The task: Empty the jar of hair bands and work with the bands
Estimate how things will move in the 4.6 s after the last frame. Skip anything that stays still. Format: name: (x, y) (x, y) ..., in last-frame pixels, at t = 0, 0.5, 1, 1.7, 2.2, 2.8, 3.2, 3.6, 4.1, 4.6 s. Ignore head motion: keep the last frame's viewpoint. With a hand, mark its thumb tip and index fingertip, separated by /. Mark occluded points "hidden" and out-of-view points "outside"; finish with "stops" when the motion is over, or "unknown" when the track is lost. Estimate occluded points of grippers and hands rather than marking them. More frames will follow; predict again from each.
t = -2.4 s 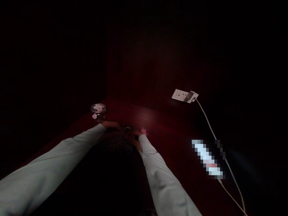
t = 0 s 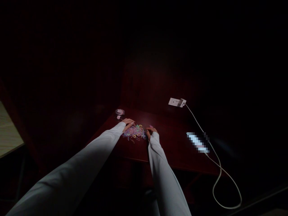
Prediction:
small pink hair band: hidden hidden hidden (142, 124) (143, 125) (143, 124) (145, 124) (151, 123) hidden hidden
left hand: (133, 123)/(135, 125) (139, 119)/(139, 122) (141, 124)/(141, 126) (141, 124)/(140, 127) (142, 124)/(140, 127) (141, 124)/(139, 126) (142, 124)/(139, 126) (140, 123)/(138, 125) (141, 126)/(139, 128) (133, 117)/(132, 119)
right hand: (148, 131)/(146, 129) (142, 129)/(143, 132) (143, 126)/(142, 128) (143, 125)/(140, 128) (143, 124)/(140, 129) (143, 123)/(140, 129) (144, 123)/(142, 129) (150, 122)/(148, 128) (147, 125)/(145, 131) (147, 129)/(146, 130)

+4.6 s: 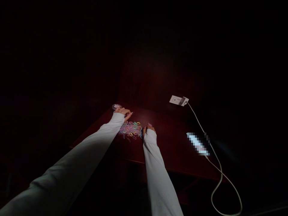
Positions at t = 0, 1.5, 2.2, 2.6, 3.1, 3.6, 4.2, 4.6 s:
left hand: (131, 114)/(129, 116) (135, 121)/(135, 123) (130, 115)/(129, 119) (131, 116)/(130, 119) (130, 115)/(129, 117) (128, 111)/(129, 118) (131, 114)/(131, 120) (132, 114)/(131, 120)
right hand: (145, 127)/(144, 128) (141, 123)/(138, 127) (155, 124)/(154, 126) (156, 124)/(155, 125) (143, 124)/(143, 127) (133, 125)/(133, 123) (135, 123)/(135, 125) (133, 125)/(133, 126)

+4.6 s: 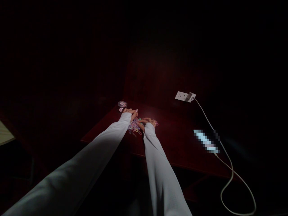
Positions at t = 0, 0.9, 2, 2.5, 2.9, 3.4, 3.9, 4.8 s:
left hand: (137, 110)/(137, 117) (139, 112)/(137, 119) (142, 122)/(141, 122) (142, 121)/(140, 121) (142, 121)/(140, 121) (141, 119)/(140, 121) (140, 120)/(138, 121) (141, 117)/(138, 120)

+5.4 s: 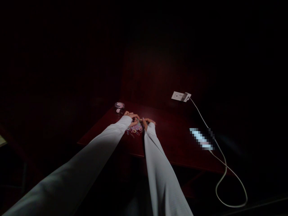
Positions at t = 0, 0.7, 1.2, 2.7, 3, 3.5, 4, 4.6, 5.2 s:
right hand: (143, 117)/(141, 121) (143, 117)/(141, 121) (141, 118)/(140, 121) (141, 120)/(140, 122) (142, 120)/(140, 122) (142, 120)/(140, 122) (140, 120)/(140, 121) stops

